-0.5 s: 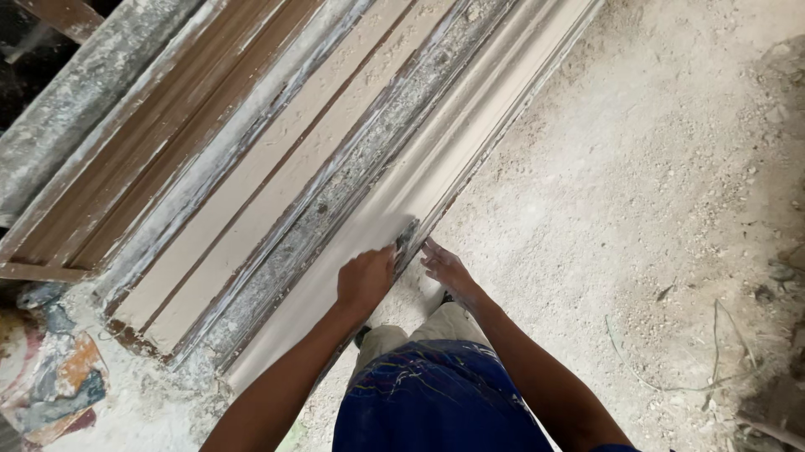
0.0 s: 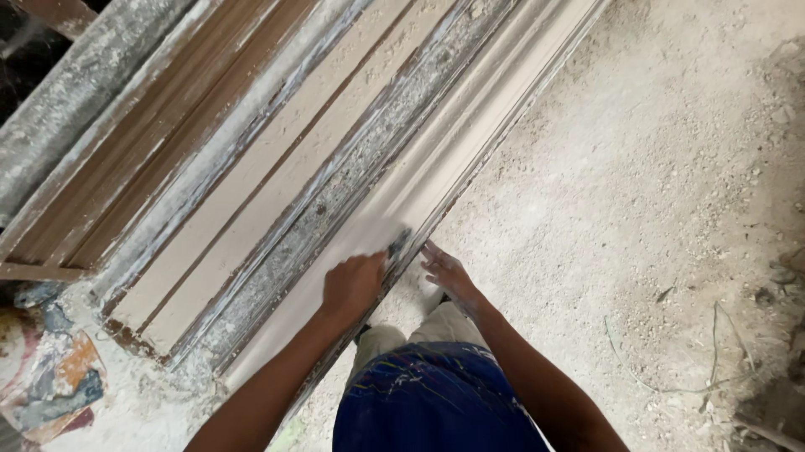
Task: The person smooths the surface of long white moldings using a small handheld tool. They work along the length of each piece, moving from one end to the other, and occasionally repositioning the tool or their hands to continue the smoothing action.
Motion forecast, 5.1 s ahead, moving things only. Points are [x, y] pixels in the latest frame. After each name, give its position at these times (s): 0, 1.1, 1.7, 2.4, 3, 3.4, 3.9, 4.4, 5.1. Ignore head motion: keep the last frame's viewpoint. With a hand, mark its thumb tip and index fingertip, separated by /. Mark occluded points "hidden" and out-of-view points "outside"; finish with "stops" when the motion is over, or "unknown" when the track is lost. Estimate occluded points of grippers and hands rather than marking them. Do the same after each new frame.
small metal scraper: [398, 246] [386, 265] [402, 243] [397, 241] [355, 282] [360, 300] [406, 225] [433, 196] [406, 230]
left hand: [380, 263]/[384, 252] [370, 293]/[371, 281] [383, 271]/[386, 258] [380, 267]/[385, 258] [339, 305]/[346, 285] [334, 321]/[350, 290] [387, 266]/[394, 242] [419, 229]/[422, 215] [384, 236]/[389, 230]
right hand: [429, 262]/[430, 242] [431, 261]/[432, 240] [428, 259]/[429, 240] [430, 258]/[433, 241] [424, 240]/[424, 224] [421, 238]/[424, 222] [430, 235]/[431, 219] [431, 232]/[430, 220] [437, 262]/[429, 243]

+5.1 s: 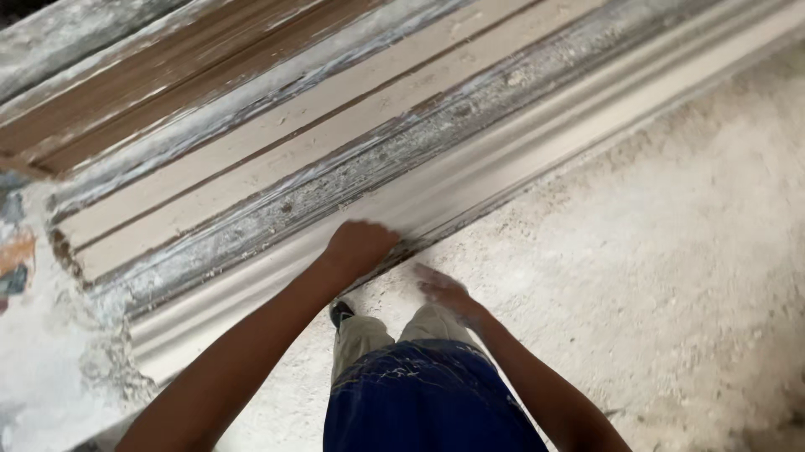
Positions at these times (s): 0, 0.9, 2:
small metal scraper: [404, 247] [371, 284] [404, 260]
left hand: [380, 246]/[387, 242] [351, 299]/[358, 289] [381, 276]/[396, 258]
right hand: [423, 285]/[421, 264] [446, 263]/[469, 237] [447, 265]/[462, 241]

